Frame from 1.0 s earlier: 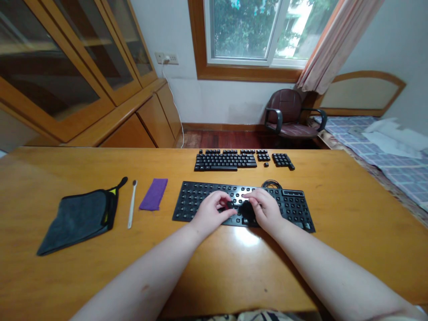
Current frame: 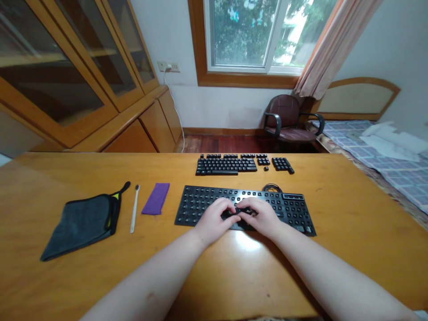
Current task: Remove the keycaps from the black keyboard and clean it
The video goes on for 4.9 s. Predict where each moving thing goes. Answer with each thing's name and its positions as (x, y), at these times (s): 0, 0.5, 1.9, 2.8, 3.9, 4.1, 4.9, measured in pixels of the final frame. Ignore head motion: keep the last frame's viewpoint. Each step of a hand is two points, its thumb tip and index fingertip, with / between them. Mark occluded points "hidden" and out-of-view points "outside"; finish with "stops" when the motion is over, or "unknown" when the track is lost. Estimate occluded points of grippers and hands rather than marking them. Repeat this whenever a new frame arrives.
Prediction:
wire keycap puller with black handle: (249, 210) (251, 156) hidden hidden (260, 144) (276, 164) (250, 209)
black keycap: (237, 211) (245, 161) (241, 174) stops
left hand: (238, 216)/(235, 214) (234, 212)/(233, 216) (234, 213)/(233, 217) (234, 213)/(233, 217) (233, 213)/(233, 218) (234, 213)/(234, 218) (245, 255)/(257, 234)
right hand: (240, 215)/(238, 211) (247, 160)/(246, 156) (243, 176)/(243, 173) (239, 175)/(243, 173) (258, 147)/(255, 149) (273, 168)/(262, 168) (242, 218)/(242, 221)

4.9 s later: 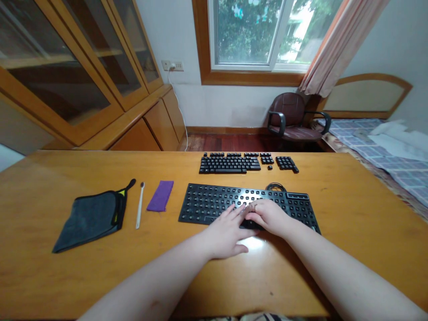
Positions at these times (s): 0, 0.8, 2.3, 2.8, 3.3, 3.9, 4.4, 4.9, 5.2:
wire keycap puller with black handle: (253, 208) (258, 219) (259, 200) (255, 204) (256, 204) (255, 203) (256, 204) (256, 205) (258, 208)
left hand: (248, 253)/(260, 232) (249, 252)/(259, 231) (241, 216)/(237, 207) (237, 213)/(238, 203) (239, 212)/(239, 203) (240, 214)/(239, 204) (241, 213)/(239, 203) (241, 215)/(238, 204) (241, 216)/(238, 208)
right hand: (245, 216)/(245, 219) (251, 229)/(249, 228) (251, 200)/(248, 205) (245, 206)/(242, 204) (244, 207)/(242, 205) (243, 209)/(243, 207) (245, 206)/(242, 205) (241, 209)/(239, 205) (245, 210)/(241, 208)

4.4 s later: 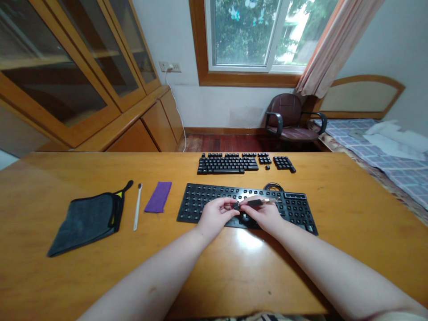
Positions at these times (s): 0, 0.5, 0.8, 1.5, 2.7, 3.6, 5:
left hand: (239, 213)/(237, 203) (239, 214)/(236, 204) (239, 216)/(236, 208) (240, 217)/(240, 201) (239, 220)/(243, 200) (240, 219)/(241, 212) (236, 213)/(234, 205)
right hand: (243, 206)/(240, 205) (239, 209)/(236, 205) (243, 210)/(239, 207) (242, 210)/(242, 210) (243, 209)/(241, 212) (247, 201)/(245, 211) (250, 206)/(249, 201)

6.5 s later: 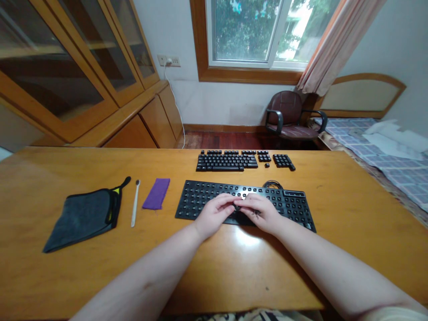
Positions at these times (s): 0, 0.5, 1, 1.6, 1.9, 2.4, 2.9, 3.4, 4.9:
black keyboard base: (245, 205) (245, 205) (245, 205) (245, 205) (245, 205) (245, 205) (245, 205) (245, 205) (235, 208)
wire keycap puller with black handle: (250, 207) (250, 212) (277, 161) (253, 171) (252, 170) (251, 168) (251, 167) (276, 150) (256, 229)
black keycap: (236, 205) (237, 213) (268, 163) (248, 174) (248, 173) stops
left hand: (235, 207)/(241, 200) (236, 208)/(240, 203) (239, 210)/(242, 205) (240, 211)/(242, 207) (241, 214)/(243, 208) (241, 213)/(244, 209) (241, 212)/(243, 208) (244, 230)/(251, 219) (242, 234)/(246, 204)
right hand: (244, 210)/(233, 204) (242, 215)/(229, 208) (268, 161)/(268, 158) (251, 175)/(253, 174) (250, 174)/(251, 172) (249, 171)/(250, 170) (248, 171)/(248, 169) (272, 148)/(261, 154) (249, 240)/(248, 238)

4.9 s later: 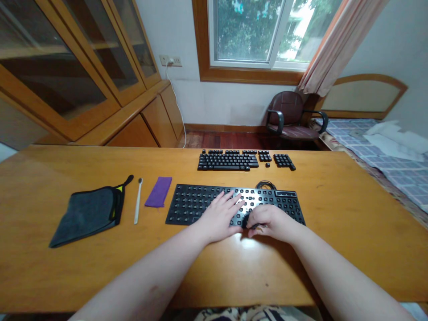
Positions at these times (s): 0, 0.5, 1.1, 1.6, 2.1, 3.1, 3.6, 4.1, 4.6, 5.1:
wire keycap puller with black handle: (256, 226) (255, 221) (254, 223) (267, 203) (261, 203) (259, 213) (262, 213) (262, 213) (260, 215) (260, 217)
black keycap: hidden (244, 223) (244, 224) (245, 209) (241, 209) (240, 214) (240, 212) (240, 212) (239, 208) (237, 201)
right hand: (249, 237)/(249, 236) (246, 227)/(244, 223) (248, 225)/(244, 221) (256, 207)/(252, 207) (251, 205)/(249, 204) (248, 219)/(248, 215) (248, 214)/(249, 214) (247, 214)/(248, 213) (246, 216)/(246, 214) (247, 222)/(245, 220)

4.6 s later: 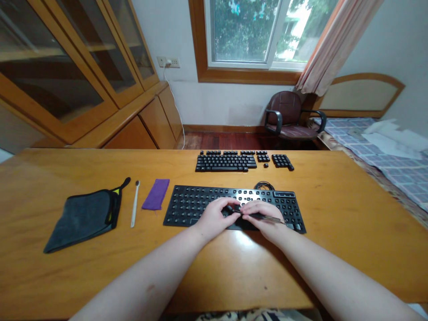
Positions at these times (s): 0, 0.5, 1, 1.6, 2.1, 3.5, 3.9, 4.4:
wire keycap puller with black handle: (258, 217) (258, 219) (254, 215) (253, 177) (254, 169) (256, 168) (268, 170) (258, 210)
black keycap: (237, 210) (235, 203) (240, 211) (246, 176) (252, 171) stops
left hand: (237, 214)/(239, 204) (233, 205)/(234, 199) (238, 214)/(236, 207) (239, 214)/(233, 199) (238, 211)/(235, 202) (238, 213)/(237, 206) (238, 215)/(241, 213) (238, 217)/(242, 215)
right hand: (244, 218)/(244, 216) (245, 224)/(243, 222) (244, 216)/(238, 209) (248, 180)/(245, 176) (254, 174)/(253, 172) (253, 169)/(253, 169) (268, 166)/(258, 173) (249, 217)/(254, 218)

